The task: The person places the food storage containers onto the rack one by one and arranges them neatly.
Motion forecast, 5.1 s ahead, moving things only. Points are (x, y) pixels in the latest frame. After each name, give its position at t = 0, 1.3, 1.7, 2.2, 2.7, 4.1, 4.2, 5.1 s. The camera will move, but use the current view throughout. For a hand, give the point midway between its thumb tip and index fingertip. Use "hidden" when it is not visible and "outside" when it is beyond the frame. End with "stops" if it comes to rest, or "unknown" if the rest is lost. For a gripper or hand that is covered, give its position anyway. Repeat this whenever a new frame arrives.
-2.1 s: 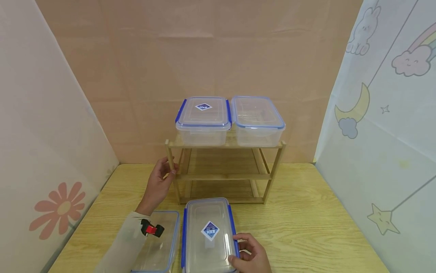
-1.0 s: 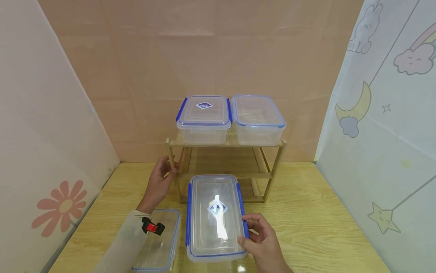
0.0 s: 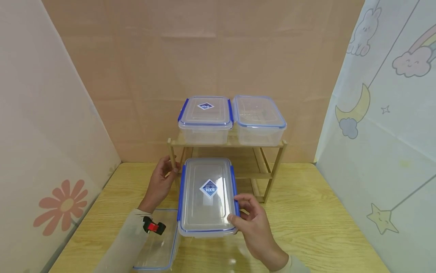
clear container with dark blue clips and diamond label: (208, 196) (205, 179) (205, 174) (204, 170) (203, 167) (204, 162) stops
right hand: (234, 211) (228, 186) (227, 185) (227, 183) (226, 178) (226, 165) (226, 165) (226, 181)

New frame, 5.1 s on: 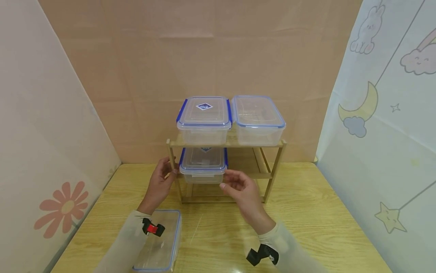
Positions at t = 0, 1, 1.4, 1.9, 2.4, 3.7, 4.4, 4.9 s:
small clear container with light blue rim: (159, 242) (159, 242) (159, 242) (159, 242) (159, 242) (169, 240) (186, 233) (198, 227)
right hand: (225, 181) (196, 228) (185, 247) (176, 258) (171, 260) (185, 255) (203, 248) (216, 241)

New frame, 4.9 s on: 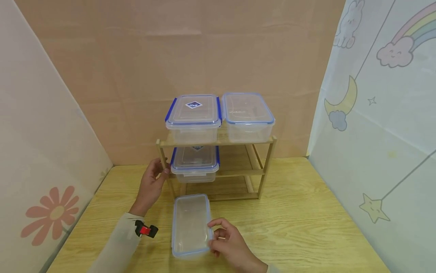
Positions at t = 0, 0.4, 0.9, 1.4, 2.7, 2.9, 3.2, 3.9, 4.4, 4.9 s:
small clear container with light blue rim: (191, 226) (201, 221) (210, 215) (223, 213) (241, 183) (242, 179) (242, 176) (241, 171) (239, 167) (239, 164)
right hand: (210, 239) (220, 234) (232, 230) (246, 229) (264, 196) (264, 190) (265, 185) (262, 179) (260, 176) (258, 172)

